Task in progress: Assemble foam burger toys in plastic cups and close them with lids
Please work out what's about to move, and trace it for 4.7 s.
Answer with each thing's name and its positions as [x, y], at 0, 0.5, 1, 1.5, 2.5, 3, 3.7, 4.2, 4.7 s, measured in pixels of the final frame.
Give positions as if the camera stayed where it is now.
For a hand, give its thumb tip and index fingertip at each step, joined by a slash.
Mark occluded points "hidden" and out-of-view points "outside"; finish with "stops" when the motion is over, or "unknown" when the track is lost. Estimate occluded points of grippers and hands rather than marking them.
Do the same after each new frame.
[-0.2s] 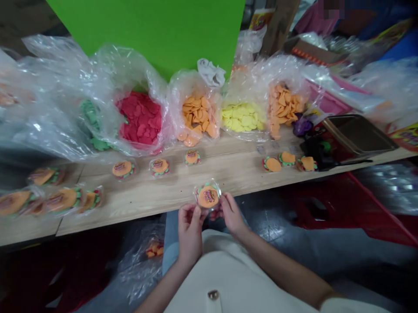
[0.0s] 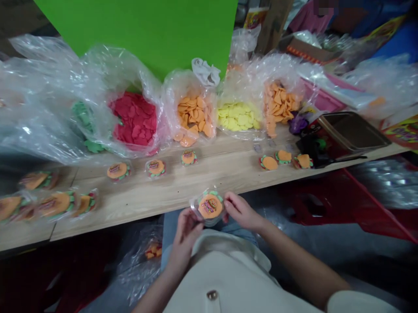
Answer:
foam burger in clear cup: [210, 206] [201, 256] [200, 258] [202, 243] [208, 221] [219, 172] [217, 172] [208, 171] [198, 168]
left hand: [198, 219]/[195, 206] [208, 242]/[210, 242] [206, 239]/[208, 240] [204, 224]/[203, 227] [208, 221]/[207, 207] [214, 167]/[216, 164] [212, 167]/[218, 167] [202, 169]/[205, 163] [192, 165]/[191, 159]
right hand: [223, 202]/[225, 207] [216, 250]/[217, 250] [209, 247]/[211, 248] [208, 231]/[209, 233] [223, 206]/[224, 210] [332, 151]/[333, 153] [314, 166]/[311, 165] [219, 181]/[223, 164] [213, 183]/[209, 185]

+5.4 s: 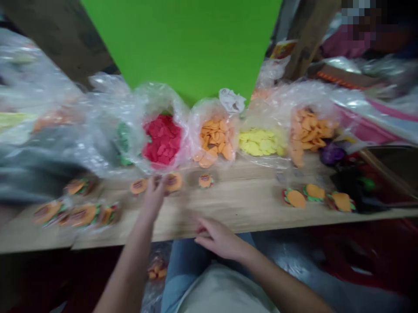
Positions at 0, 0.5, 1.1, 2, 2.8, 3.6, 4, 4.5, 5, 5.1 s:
foam burger in clear cup: [295, 198] [295, 198] [257, 205] [257, 208] [228, 299] [226, 227] [227, 213] [222, 278] [224, 296] [224, 294]
clear plastic lid with label: [281, 176] [281, 175] [259, 182] [260, 207] hidden hidden hidden hidden hidden hidden
left hand: [170, 180]/[167, 182] [215, 208]/[212, 205] [267, 233]/[276, 216] [252, 209]/[251, 206] [221, 289]/[228, 280] [231, 234]/[221, 215] [230, 222]/[218, 208] [225, 289]/[219, 262] [216, 280]/[215, 280] [214, 275]/[212, 279]
right hand: [198, 243]/[192, 226] [287, 170]/[281, 165] [260, 175]/[259, 176] [264, 241]/[257, 220] [237, 281]/[242, 289] [246, 225]/[244, 234] [241, 228]/[235, 233] [226, 265]/[233, 265] [237, 285]/[238, 289] [236, 280]/[237, 285]

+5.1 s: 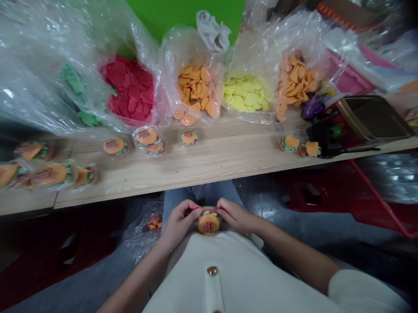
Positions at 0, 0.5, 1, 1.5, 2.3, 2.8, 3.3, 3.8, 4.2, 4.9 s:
foam burger in clear cup: [208, 223] [204, 210] [213, 199] [215, 230] [225, 172] [225, 161] [228, 155] [213, 158] [207, 160] [208, 161]
left hand: [199, 209]/[198, 212] [201, 205]/[202, 195] [214, 205]/[212, 189] [217, 217]/[221, 216] [226, 166]/[222, 159] [229, 159]/[226, 152] [229, 150]/[229, 148] [213, 156]/[209, 150] [204, 156]/[201, 150] [206, 159]/[202, 151]
right hand: [218, 211]/[219, 215] [216, 205]/[218, 211] [225, 194]/[226, 197] [223, 221]/[222, 221] [240, 176]/[236, 181] [350, 138]/[350, 141] [340, 153]/[336, 155] [225, 170]/[229, 151] [220, 174]/[226, 155] [220, 174]/[226, 154]

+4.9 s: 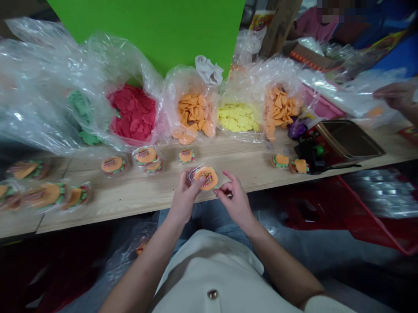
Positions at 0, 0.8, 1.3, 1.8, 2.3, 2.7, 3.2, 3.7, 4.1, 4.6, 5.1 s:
foam burger in clear cup: [206, 179] [192, 178] [184, 152] stops
foam burger in clear cup: [281, 160] [281, 160] [281, 160] [281, 160] [243, 173] [229, 175] [227, 177] [219, 222] [211, 250] [206, 225] [212, 201]
left hand: [204, 178]/[200, 170] [186, 173]/[182, 166] [179, 173]/[171, 168] [217, 177]/[213, 177] [239, 170]/[238, 170] [226, 170]/[226, 171] [225, 168]/[222, 172] [217, 206]/[216, 210] [203, 233]/[204, 237] [207, 225]/[207, 213] [213, 199]/[206, 189]
right hand: [217, 192]/[222, 172] [199, 188]/[195, 194] [185, 165]/[176, 141] [274, 140]/[274, 135] [256, 146]/[254, 147] [250, 181]/[241, 169] [245, 186]/[242, 171] [230, 206]/[233, 211] [219, 235]/[226, 238] [219, 219]/[220, 227] [226, 198]/[222, 203]

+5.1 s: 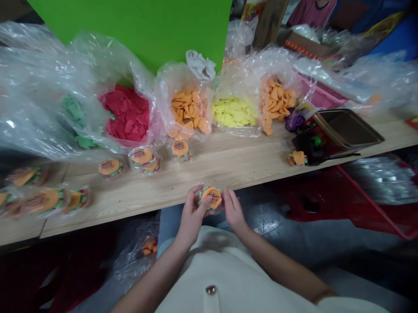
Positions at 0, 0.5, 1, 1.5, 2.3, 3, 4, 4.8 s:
foam burger in clear cup: [211, 197] [204, 200] [207, 239] [212, 245] [216, 247] [217, 240] [205, 221] [234, 167]
left hand: [209, 195]/[203, 186] [204, 200]/[202, 189] [197, 231]/[201, 225] [203, 234]/[208, 229] [212, 239]/[213, 229] [209, 228]/[212, 227] [201, 207]/[202, 209] [239, 167]/[232, 161]
right hand: [223, 193]/[220, 199] [216, 202]/[215, 203] [216, 227]/[218, 232] [221, 235]/[226, 238] [220, 236]/[223, 238] [228, 231]/[229, 233] [217, 214]/[218, 220] [314, 160]/[309, 161]

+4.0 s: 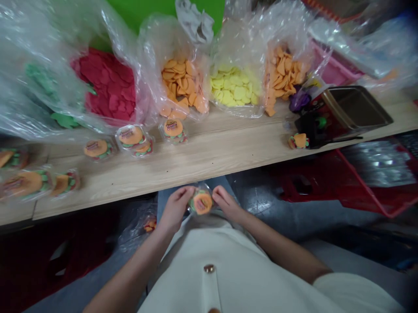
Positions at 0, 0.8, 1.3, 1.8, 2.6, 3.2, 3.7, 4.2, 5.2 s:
foam burger in clear cup: [202, 203] [230, 151] [229, 151] [231, 152] [215, 147] [206, 148] [170, 118] stops
foam burger in clear cup: [299, 141] [299, 141] [299, 141] [299, 141] [299, 141] [299, 141] [299, 141] [299, 141] [225, 158]
left hand: [197, 190]/[199, 192] [238, 149]/[232, 143] [235, 150]/[231, 143] [238, 151]/[232, 144] [219, 147]/[210, 139] [209, 149]/[196, 140] [171, 112]/[154, 103] [199, 146]/[188, 126] [221, 152]/[221, 152]
right hand: [214, 196]/[215, 202] [318, 142]/[313, 144] [337, 130]/[335, 133] [339, 134]/[338, 136] [228, 159]/[236, 141] [217, 160]/[212, 162] [205, 142]/[200, 138] [300, 110]/[293, 105] [241, 156]/[234, 140]

